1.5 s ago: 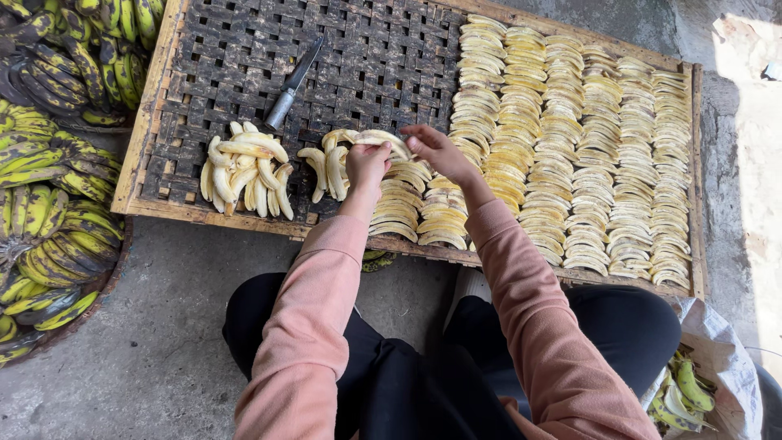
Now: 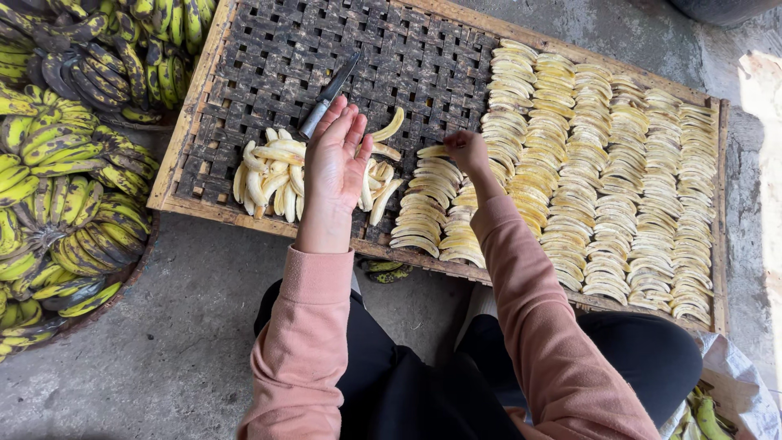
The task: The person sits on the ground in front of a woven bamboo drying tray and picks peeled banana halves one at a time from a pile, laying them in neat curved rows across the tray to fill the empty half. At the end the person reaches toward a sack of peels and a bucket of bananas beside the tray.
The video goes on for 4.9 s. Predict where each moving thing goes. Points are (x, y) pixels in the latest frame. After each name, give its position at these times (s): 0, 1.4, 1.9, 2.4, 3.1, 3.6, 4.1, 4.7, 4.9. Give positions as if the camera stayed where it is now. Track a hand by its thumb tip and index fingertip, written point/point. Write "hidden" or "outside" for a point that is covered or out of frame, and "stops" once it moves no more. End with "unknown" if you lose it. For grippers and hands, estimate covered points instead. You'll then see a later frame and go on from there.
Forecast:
peeled banana slice: (390, 125) (441, 148) (449, 151) (449, 151) (449, 151) (449, 151) hidden hidden hidden
browned banana slice: (385, 150) (385, 150) (363, 151) (436, 135) (453, 144) (453, 144) (453, 144) hidden hidden
peeled banana slice: hidden hidden hidden (396, 131) (388, 123) (451, 131) (453, 131) hidden hidden
left hand: (347, 113)/(342, 100) (334, 126)/(330, 112) (324, 136)/(321, 122) (334, 133)/(330, 120) (337, 135)/(334, 120) stops
right hand: (438, 139)/(437, 134) (455, 144)/(457, 139) (374, 155)/(358, 139) (441, 124)/(444, 118) (384, 137)/(396, 123) (456, 125)/(457, 121) (375, 225)/(368, 207) (429, 121)/(431, 119) (423, 124)/(424, 114)

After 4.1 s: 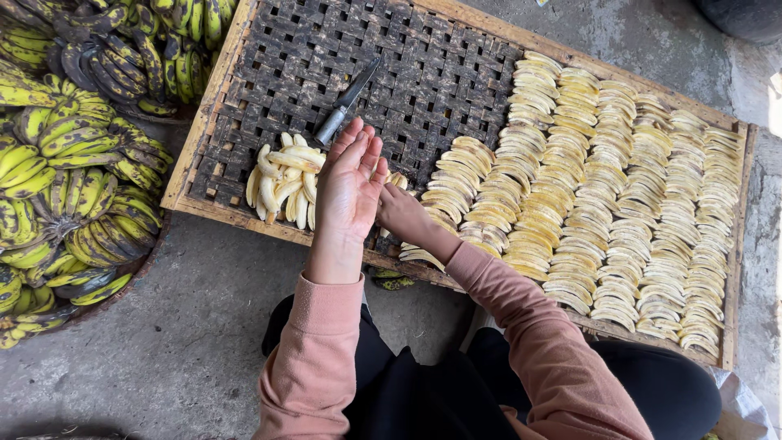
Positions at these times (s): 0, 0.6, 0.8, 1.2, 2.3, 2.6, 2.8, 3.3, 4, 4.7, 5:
peeled banana slice: hidden (427, 134) (425, 138) (411, 149) (462, 132) (472, 105) (468, 118) (475, 127) stops
peeled banana slice: hidden hidden hidden hidden hidden hidden hidden hidden (414, 130) (472, 116) (480, 115)
left hand: (360, 139)/(356, 124) (360, 140)/(355, 124) (359, 142)/(354, 126) (359, 141)/(355, 126) (365, 141)/(362, 127) (364, 142)/(359, 128) (365, 143)/(360, 128) (362, 141)/(357, 125) (371, 137)/(366, 122) stops
right hand: (385, 227)/(379, 208) (446, 126)/(448, 123) (440, 128)/(442, 118) (415, 141)/(404, 127) (458, 136)/(462, 122) (467, 112)/(473, 99) (467, 116)/(469, 108) (423, 150)/(434, 141) (421, 130)/(415, 123) (480, 136)/(483, 131) (428, 147)/(435, 141)

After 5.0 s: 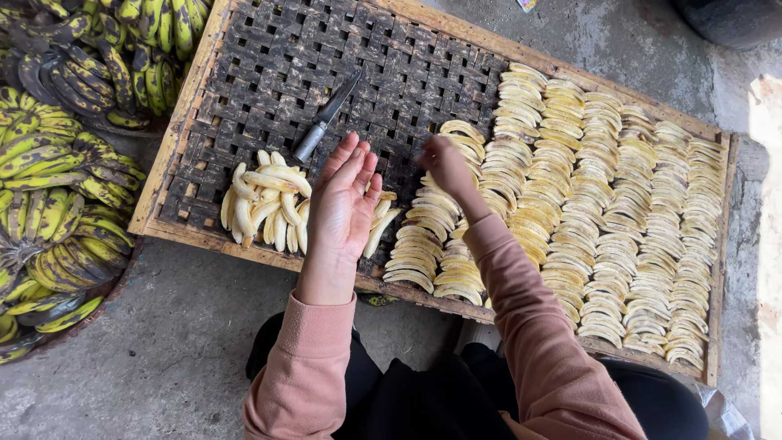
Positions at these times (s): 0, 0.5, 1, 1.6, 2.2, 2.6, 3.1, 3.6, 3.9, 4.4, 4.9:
peeled banana slice: hidden hidden (409, 124) (459, 119) (454, 124) (467, 120) (467, 120) (467, 120) (467, 120) (467, 120) hidden
peeled banana slice: hidden hidden hidden hidden hidden hidden hidden (384, 207) (384, 207) (388, 198) (468, 104)
left hand: (357, 156)/(352, 139) (355, 155)/(352, 137) (354, 154)/(351, 138) (357, 154)/(353, 140) (359, 153)/(356, 138) (353, 149)/(350, 133) (343, 149)/(338, 132) (343, 156)/(340, 141) (342, 159)/(337, 144) (350, 153)/(347, 138) (351, 157)/(347, 143)
right hand: (414, 156)/(421, 149) (362, 190)/(357, 171) (418, 112)/(418, 108) (465, 122)/(464, 109) (442, 122)/(447, 111) (401, 164)/(401, 139) (381, 206)/(377, 193) (449, 99)/(448, 91) (444, 112)/(451, 105) (369, 194)/(366, 183) (473, 102)/(473, 98)

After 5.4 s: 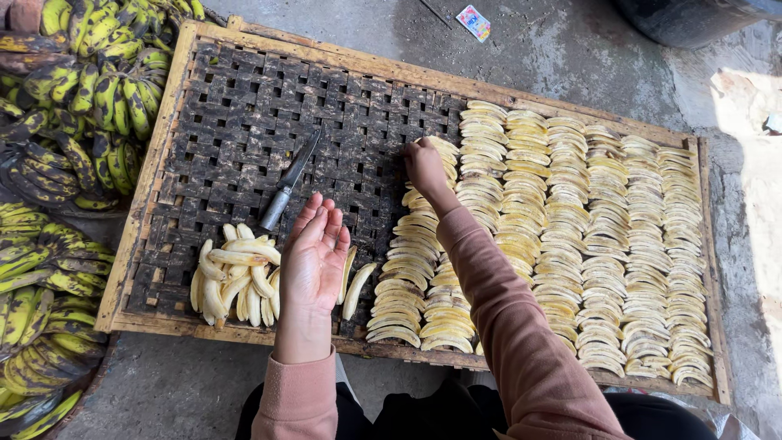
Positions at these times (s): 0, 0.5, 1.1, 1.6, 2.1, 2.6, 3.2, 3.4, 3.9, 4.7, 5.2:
peeled banana slice: (442, 144) (425, 133) (424, 145) (424, 145) (424, 145) (424, 145) (424, 145) (424, 145) hidden hidden hidden
long pale banana slice: (357, 288) (357, 288) (347, 305) (368, 215) (424, 135) (413, 140) (424, 137) (424, 137) (424, 137) hidden hidden
peeled banana slice: hidden hidden hidden (345, 269) (345, 269) (345, 269) (347, 293) (374, 238) (430, 126) (439, 126) (439, 126)
peeled banana slice: (346, 271) (346, 271) (346, 271) (346, 271) (346, 271) (346, 271) (346, 271) (346, 271) (346, 271) (380, 159) (433, 119)
left hand: (319, 213)/(316, 199) (318, 214)/(314, 198) (308, 214)/(303, 199) (307, 214)/(302, 199) (302, 217)/(297, 204) (303, 217)/(298, 202) (297, 217)/(291, 201) (299, 217)/(294, 200) (305, 220)/(301, 205) (299, 220)/(295, 204) (287, 224)/(282, 209)
right hand: (404, 153)/(404, 149) (426, 134)/(438, 123) (370, 293)/(348, 290) (387, 204)/(382, 199) (430, 128)/(431, 119) (401, 143)/(409, 122) (358, 280)/(344, 279) (360, 260)/(352, 258) (440, 109)/(435, 104) (398, 148)/(389, 145) (399, 158)/(397, 144)

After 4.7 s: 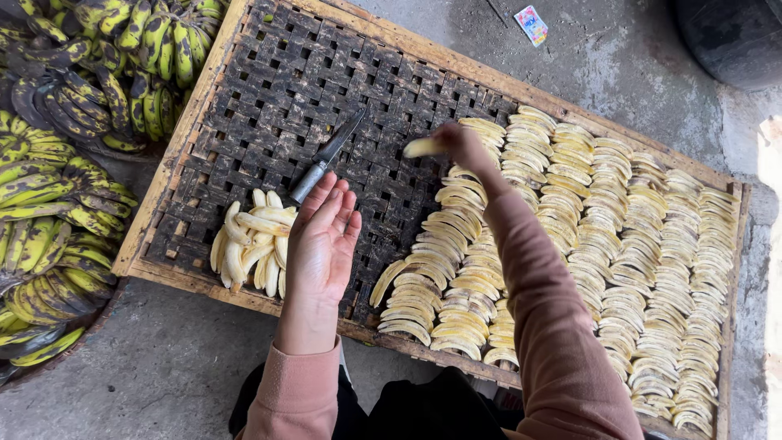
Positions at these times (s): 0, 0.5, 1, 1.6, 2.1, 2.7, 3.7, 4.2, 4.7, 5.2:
peeled banana slice: (423, 148) (485, 116) (485, 116) hidden hidden hidden hidden hidden hidden hidden
thin yellow banana slice: (386, 280) (386, 280) (375, 273) (476, 109) (481, 107) (481, 107) (481, 107) hidden hidden hidden
peeled banana slice: hidden hidden hidden hidden (323, 237) (486, 97) (485, 97) hidden hidden hidden
curved banana slice: hidden hidden hidden hidden hidden hidden (349, 248) (348, 308) (362, 304) (362, 304)
curved banana slice: hidden hidden hidden (333, 262) (333, 262) (333, 262) (333, 262) (333, 262) (337, 253) (337, 244)
left hand: (334, 196)/(332, 179) (323, 198)/(319, 182) (324, 198)/(321, 180) (287, 198)/(282, 182) (271, 199)/(265, 185) (282, 199)/(278, 184) (289, 196)/(285, 181) (289, 204)/(284, 185) (307, 195)/(297, 176) (369, 209)/(368, 209)
right hand: (435, 140)/(427, 134) (436, 150)/(436, 136) (382, 274)/(374, 267) (484, 95)/(485, 85) (351, 264)/(337, 262) (492, 90)/(492, 84) (364, 268)/(356, 254) (375, 299)/(378, 291) (357, 235)/(343, 224) (350, 220)/(352, 217)

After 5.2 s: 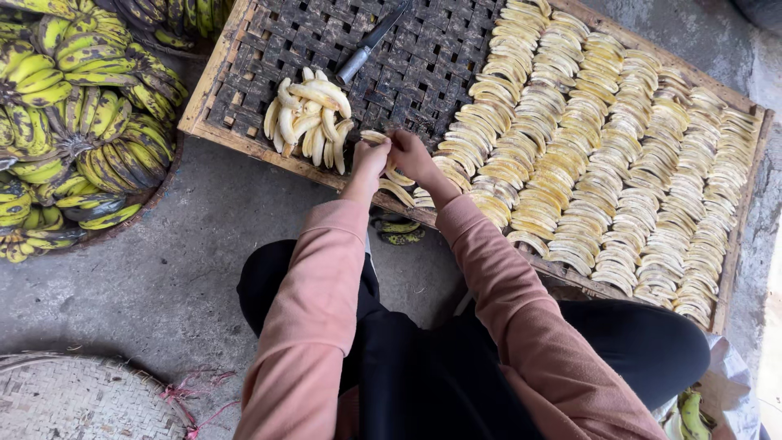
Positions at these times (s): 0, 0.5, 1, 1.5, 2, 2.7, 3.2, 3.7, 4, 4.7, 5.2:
curved banana slice: (374, 137) (445, 162) (428, 142) (414, 147) (424, 149) (395, 173) stops
curved banana slice: (398, 177) (398, 177) (398, 177) (396, 162) (387, 132) (375, 129) (400, 149) (398, 164) stops
peeled sliced banana: (324, 93) (324, 93) (324, 93) (324, 93) (324, 93) (324, 93) (324, 93) (332, 90) (322, 94) (340, 84) (357, 119)
left hand: (398, 127)/(396, 131) (399, 161)/(406, 159) (393, 158)/(393, 146) (394, 172)/(381, 149) (389, 127)/(376, 124) (386, 123)/(393, 134) (366, 162)/(368, 161) (317, 87)/(298, 63) (306, 81)/(277, 93) (351, 36)/(354, 57) (381, 95)/(377, 96)
right hand: (380, 136)/(381, 136) (445, 163)/(441, 167) (429, 140)/(430, 134) (414, 144)/(416, 135) (421, 147)/(423, 140) (388, 139)/(387, 140) (394, 148)/(392, 135) (385, 127)/(387, 110) (318, 101)/(326, 51) (334, 68)/(338, 45) (394, 111)/(391, 105)

